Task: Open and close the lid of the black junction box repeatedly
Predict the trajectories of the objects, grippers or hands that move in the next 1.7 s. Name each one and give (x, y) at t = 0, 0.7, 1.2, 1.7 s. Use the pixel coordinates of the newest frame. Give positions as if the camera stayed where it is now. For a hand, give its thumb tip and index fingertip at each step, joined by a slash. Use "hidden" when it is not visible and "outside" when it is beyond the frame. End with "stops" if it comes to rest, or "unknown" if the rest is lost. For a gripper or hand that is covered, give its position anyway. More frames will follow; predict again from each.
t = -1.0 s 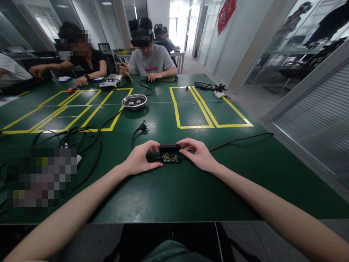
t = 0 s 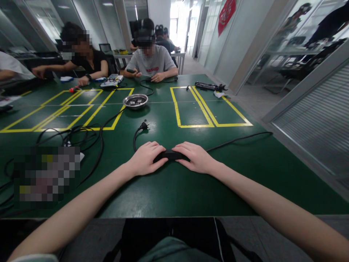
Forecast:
right hand: (176, 159)/(171, 153) (179, 161)/(170, 160) (175, 160)/(172, 154) (173, 165)/(169, 153)

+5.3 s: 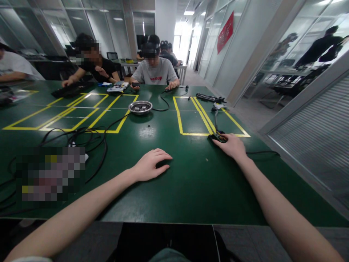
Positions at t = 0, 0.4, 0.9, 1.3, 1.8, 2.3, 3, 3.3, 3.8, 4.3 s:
black junction box lid: (219, 135) (175, 160) (175, 153) (174, 150) stops
black junction box base: (214, 140) (179, 179) (181, 180) (179, 182) (176, 178) (176, 177) (177, 178) (174, 170) stops
small circuit board with black power cord: (220, 137) (178, 170) (182, 165) (174, 166) (173, 164) (173, 163) (177, 174) (174, 167) (175, 168) (173, 165)
left hand: (169, 166)/(174, 161) (171, 174)/(174, 162) (174, 182)/(175, 162) (175, 177)/(174, 157) (170, 173)/(174, 157) (164, 162)/(163, 162) (163, 173)/(154, 177) (161, 167)/(154, 170) stops
right hand: (208, 141)/(213, 138) (178, 182)/(171, 167) (185, 170)/(182, 163) (178, 177)/(176, 166) (175, 172)/(170, 160) (181, 162)/(178, 160) (189, 164)/(192, 172) (186, 162)/(188, 168) (184, 162)/(190, 169) (181, 161)/(182, 164)

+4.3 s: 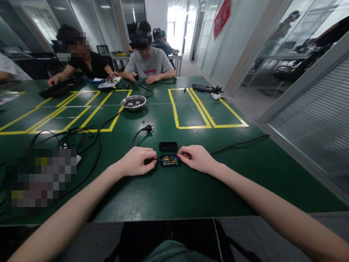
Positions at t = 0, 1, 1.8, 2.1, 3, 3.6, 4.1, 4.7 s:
black junction box lid: (168, 146) (170, 147) (170, 151) (170, 154) (171, 157) (168, 154) (169, 157) (171, 158)
left hand: (155, 162)/(153, 166) (164, 164)/(163, 148) (164, 165)/(164, 150) (165, 165)/(164, 156) (170, 165)/(169, 156) (170, 160)/(172, 152) (167, 165)/(165, 158) (171, 165)/(168, 159)
right hand: (178, 156)/(180, 159) (178, 150)/(172, 142) (181, 154)/(176, 151) (179, 163)/(173, 156) (174, 164)/(170, 156) (174, 163)/(168, 159) (172, 164)/(171, 157) (172, 174)/(167, 156)

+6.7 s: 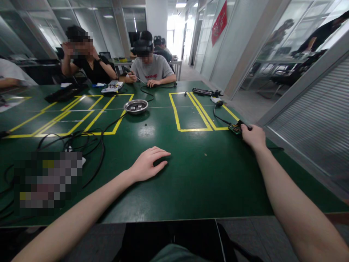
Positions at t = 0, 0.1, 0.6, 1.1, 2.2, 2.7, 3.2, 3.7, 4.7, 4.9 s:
black junction box lid: (240, 126) (242, 128) (238, 129) (231, 129) (172, 151) (174, 149) (170, 148) stops
black junction box base: (235, 132) (236, 132) (236, 133) (229, 133) (174, 175) (176, 175) (176, 173) (173, 170) stops
small circuit board with black power cord: (235, 129) (235, 129) (243, 125) (234, 129) (174, 164) (171, 163) (172, 158) (171, 157) (174, 170) (173, 168)
left hand: (167, 162)/(172, 157) (167, 162)/(172, 157) (167, 163)/(172, 160) (168, 164)/(173, 162) (171, 166)/(172, 159) (169, 166)/(170, 160) (168, 161)/(170, 155) (166, 160)/(167, 152) (159, 169)/(159, 171) (159, 168)/(159, 170)
right hand: (242, 125)/(242, 127) (245, 127)/(245, 127) (236, 124)/(247, 122) (221, 131)/(231, 131) (176, 179)/(170, 152) (175, 171)/(173, 151) (173, 171)/(169, 151) (178, 159)/(176, 150) (187, 166)/(188, 167) (186, 164)/(188, 166)

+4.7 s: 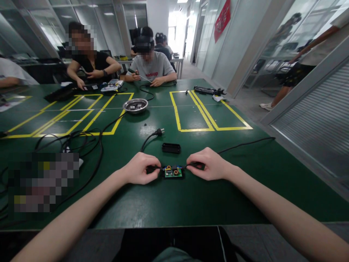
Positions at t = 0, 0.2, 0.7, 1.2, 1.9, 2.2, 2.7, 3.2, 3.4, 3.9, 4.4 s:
black junction box lid: (172, 148) (172, 148) (172, 148) (172, 148) (171, 147) (172, 150) (172, 151) (173, 152) (173, 155) (173, 159) (174, 161)
black junction box base: (174, 175) (174, 173) (173, 166) stops
small circuit board with black power cord: (173, 172) (173, 170) (173, 163) (173, 161) (172, 161) (173, 161) (173, 163) (174, 163) (174, 163) hidden hidden
left hand: (158, 170)/(159, 173) (159, 170)/(159, 172) (161, 165)/(163, 165) (160, 163)/(159, 166) (166, 169)/(166, 147) (166, 169)/(168, 153) (166, 168)/(170, 146) (166, 168)/(170, 147) (166, 168)/(170, 152) (167, 166)/(170, 161) (171, 166)/(172, 159)
right hand: (187, 168)/(189, 169) (187, 166)/(188, 167) (184, 160)/(184, 164) (183, 160)/(184, 162) (181, 153)/(174, 149) (181, 155)/(175, 150) (182, 156)/(175, 147) (182, 156)/(178, 152) (184, 158)/(178, 155) (181, 170)/(176, 161) (175, 167)/(172, 160)

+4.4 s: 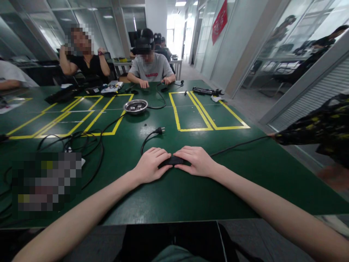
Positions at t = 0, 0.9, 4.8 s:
black junction box lid: (174, 159) (170, 158) (223, 129)
black junction box base: (174, 164) (173, 163) (221, 133)
right hand: (175, 166)/(172, 159) (178, 166)/(171, 159) (223, 128)/(228, 129)

